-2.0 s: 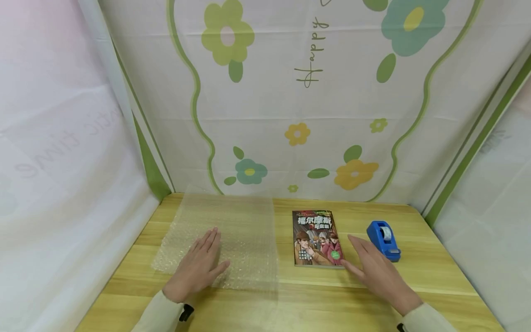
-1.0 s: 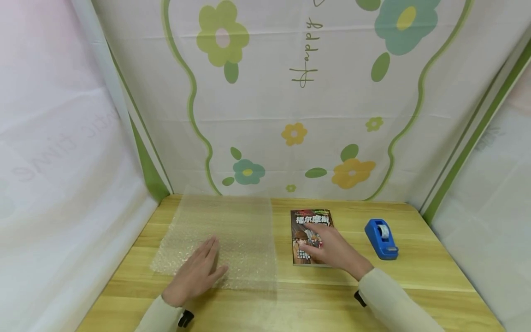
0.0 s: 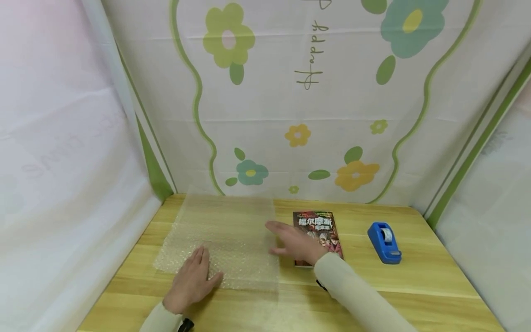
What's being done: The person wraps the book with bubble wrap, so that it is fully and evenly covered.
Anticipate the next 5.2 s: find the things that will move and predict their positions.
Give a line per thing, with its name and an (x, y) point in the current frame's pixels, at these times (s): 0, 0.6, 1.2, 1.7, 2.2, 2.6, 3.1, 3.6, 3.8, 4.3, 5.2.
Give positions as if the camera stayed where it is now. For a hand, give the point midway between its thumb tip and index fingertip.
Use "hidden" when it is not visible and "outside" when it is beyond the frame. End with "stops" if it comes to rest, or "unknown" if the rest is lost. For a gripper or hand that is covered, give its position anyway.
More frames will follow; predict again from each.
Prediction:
clear bubble wrap sheet: (225, 241) (227, 242) (227, 247) (225, 247) (227, 247) (227, 249) (229, 251) (227, 252) (227, 252) stops
left hand: (212, 263) (210, 266) (208, 267) (202, 263) (204, 272) (200, 270) (197, 267) (190, 269) (188, 270) (189, 268) (182, 265)
right hand: (267, 239) (266, 253) (265, 263) (263, 249) (264, 252) (265, 263) (268, 252) (268, 261) (266, 265) (264, 266) (258, 265)

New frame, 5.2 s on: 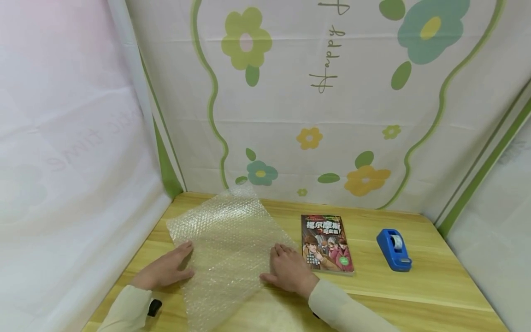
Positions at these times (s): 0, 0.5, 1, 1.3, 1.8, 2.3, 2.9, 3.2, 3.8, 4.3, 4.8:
left hand: (191, 262) (195, 258) (196, 257) (199, 256) (213, 249) (242, 241) (283, 234) (296, 236) (305, 245) (301, 244) (300, 237)
right hand: (266, 266) (269, 263) (269, 262) (269, 256) (285, 240) (321, 234) (350, 236) (356, 238) (353, 244) (348, 248) (348, 249)

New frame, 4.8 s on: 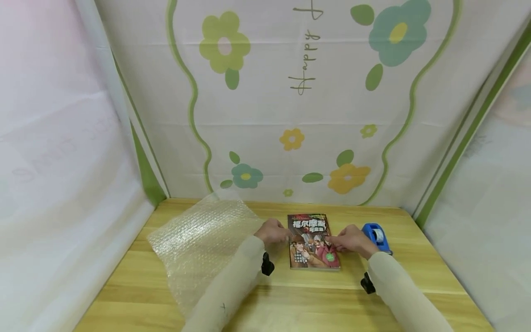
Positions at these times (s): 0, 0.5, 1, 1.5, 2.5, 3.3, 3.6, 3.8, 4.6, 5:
illustrated paperback book: (313, 242) (312, 241) (313, 241) (313, 242) (313, 240) (311, 238) (311, 236) (311, 232) (303, 224) (291, 222)
left hand: (287, 237) (288, 231) (295, 238) (292, 238) (294, 239) (291, 237) (290, 236) (288, 234) (280, 223) (267, 222)
right hand: (334, 246) (333, 246) (331, 247) (332, 246) (331, 248) (331, 249) (333, 248) (334, 243) (322, 237) (312, 235)

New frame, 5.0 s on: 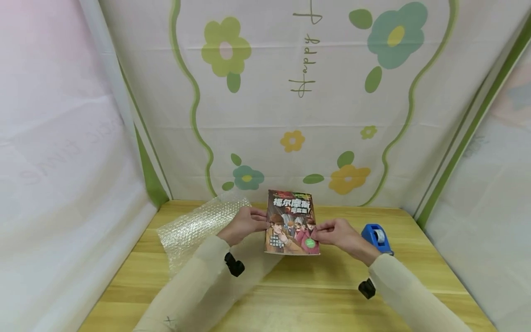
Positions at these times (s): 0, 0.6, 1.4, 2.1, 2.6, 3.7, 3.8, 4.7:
illustrated paperback book: (292, 222) (261, 221) (232, 231) (218, 243) (218, 246) (218, 246) (218, 246) (222, 248)
left hand: (268, 222) (238, 224) (207, 235) (195, 246) (196, 249) (197, 249) (197, 249) (193, 250)
right hand: (313, 235) (284, 233) (248, 245) (234, 259) (235, 263) (236, 265) (236, 265) (254, 249)

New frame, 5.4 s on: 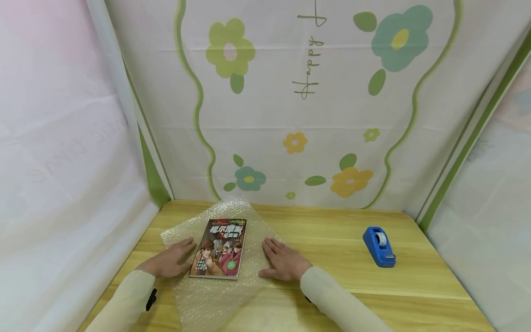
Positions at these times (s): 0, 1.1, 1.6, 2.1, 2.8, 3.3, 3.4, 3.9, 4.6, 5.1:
clear bubble wrap sheet: (222, 257) (240, 260) (260, 261) (277, 262) (286, 262) stops
left hand: (191, 257) (211, 261) (231, 262) (248, 264) (258, 264) (258, 264) (258, 263) (258, 265) (284, 262) (304, 266)

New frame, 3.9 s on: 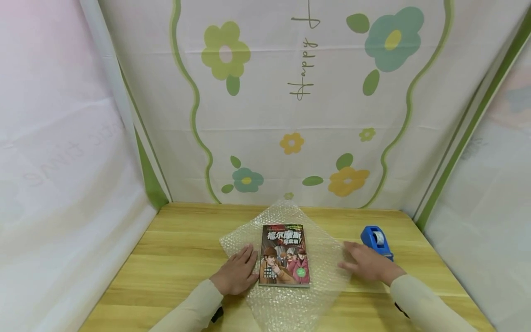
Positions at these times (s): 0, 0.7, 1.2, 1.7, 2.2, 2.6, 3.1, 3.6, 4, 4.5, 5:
left hand: (257, 266) (283, 262) (303, 266) (302, 270) stops
right hand: (342, 256) (351, 254) (352, 255) (348, 258) (343, 253) (332, 247) (315, 243) (298, 243) (290, 244) (313, 253) (305, 255)

